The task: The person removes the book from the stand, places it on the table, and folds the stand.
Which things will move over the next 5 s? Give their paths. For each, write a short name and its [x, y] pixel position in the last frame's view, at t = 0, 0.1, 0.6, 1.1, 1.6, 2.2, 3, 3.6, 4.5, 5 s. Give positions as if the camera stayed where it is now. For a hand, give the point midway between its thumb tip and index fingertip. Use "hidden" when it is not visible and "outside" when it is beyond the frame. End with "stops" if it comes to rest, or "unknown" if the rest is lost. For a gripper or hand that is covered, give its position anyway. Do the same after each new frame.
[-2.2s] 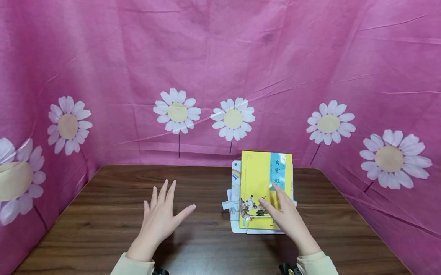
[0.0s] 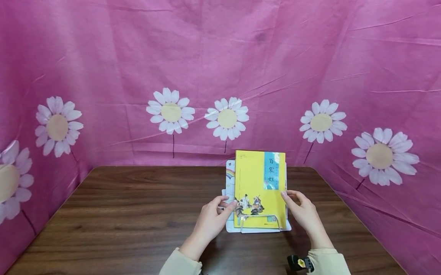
yellow book: [260, 189] [260, 189] [260, 188] [260, 188] [260, 189] [259, 190] [258, 187] [257, 185] [259, 182] [258, 177]
left hand: [237, 202] [238, 202] [240, 204] [242, 210] [241, 215] [240, 214] [239, 212] [237, 209] [236, 206] [239, 205]
right hand: [291, 194] [290, 194] [293, 197] [293, 201] [290, 209] [288, 212] [287, 211] [286, 209] [285, 202] [289, 193]

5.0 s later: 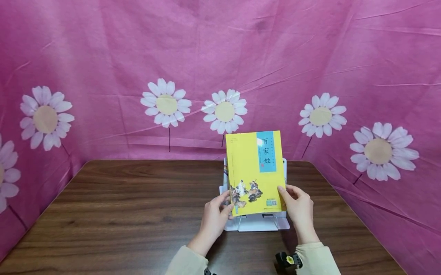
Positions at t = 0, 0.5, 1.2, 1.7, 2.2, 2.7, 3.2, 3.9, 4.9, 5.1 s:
yellow book: [256, 173] [257, 170] [256, 170] [254, 168] [250, 170] [247, 172] [240, 177] [235, 180] [229, 183] [227, 183]
left hand: [236, 201] [234, 197] [231, 195] [228, 189] [225, 190] [222, 190] [216, 196] [208, 199] [202, 201] [201, 201]
right hand: [287, 189] [288, 186] [288, 183] [285, 182] [282, 183] [279, 184] [272, 185] [266, 189] [259, 192] [257, 193]

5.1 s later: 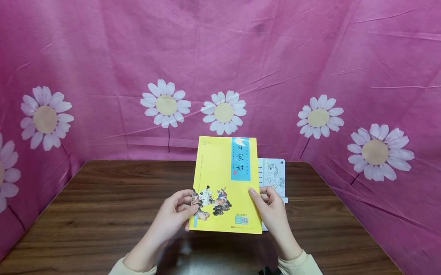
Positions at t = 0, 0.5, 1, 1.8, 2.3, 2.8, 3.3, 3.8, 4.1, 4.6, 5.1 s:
yellow book: [227, 183] [222, 183] [216, 184] [210, 188] [206, 190] [200, 189] [195, 189] [195, 191] [194, 192] [191, 194] [190, 194]
left hand: [201, 201] [195, 201] [189, 201] [183, 204] [180, 206] [174, 206] [170, 206] [170, 209] [169, 209] stops
right hand: [256, 193] [251, 195] [243, 199] [238, 203] [235, 204] [228, 201] [224, 200] [221, 202] [220, 203] [217, 207] [217, 208]

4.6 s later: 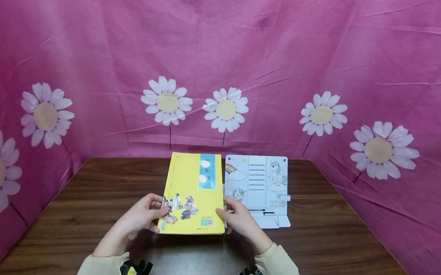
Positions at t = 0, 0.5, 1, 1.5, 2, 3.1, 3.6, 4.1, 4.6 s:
yellow book: [194, 192] [193, 192] [191, 193] [191, 194] [191, 195] [190, 196] [189, 197] [185, 200] [184, 203]
left hand: [169, 209] [169, 209] [168, 209] [167, 211] [167, 212] [167, 213] [165, 214] [161, 217] [161, 219]
right hand: [219, 205] [219, 207] [217, 211] [217, 211] [216, 212] [215, 213] [214, 214] [210, 219] [209, 221]

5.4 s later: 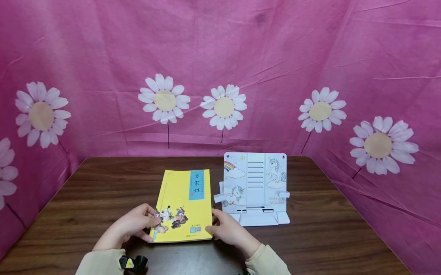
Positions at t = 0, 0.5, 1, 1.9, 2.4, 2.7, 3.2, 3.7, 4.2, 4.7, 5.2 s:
yellow book: [183, 205] [183, 207] [180, 207] [173, 209] stops
left hand: [160, 221] [159, 222] [155, 223] [149, 224] [146, 223] [148, 220] [163, 215] [183, 206] [199, 207] [219, 196] [226, 186]
right hand: [208, 223] [208, 225] [206, 225] [201, 229] [203, 227] [205, 223] [221, 206] [237, 197] [253, 191] [263, 190] [267, 193]

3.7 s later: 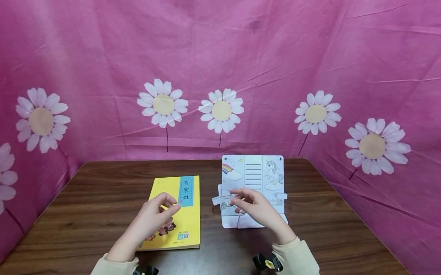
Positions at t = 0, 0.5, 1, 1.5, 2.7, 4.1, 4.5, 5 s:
left hand: [182, 208] [197, 209] [217, 198] [224, 188] [227, 190] [227, 193] [228, 197] [230, 202]
right hand: [235, 198] [251, 192] [260, 191] [264, 194] [270, 215] [268, 214] [268, 213] [268, 211]

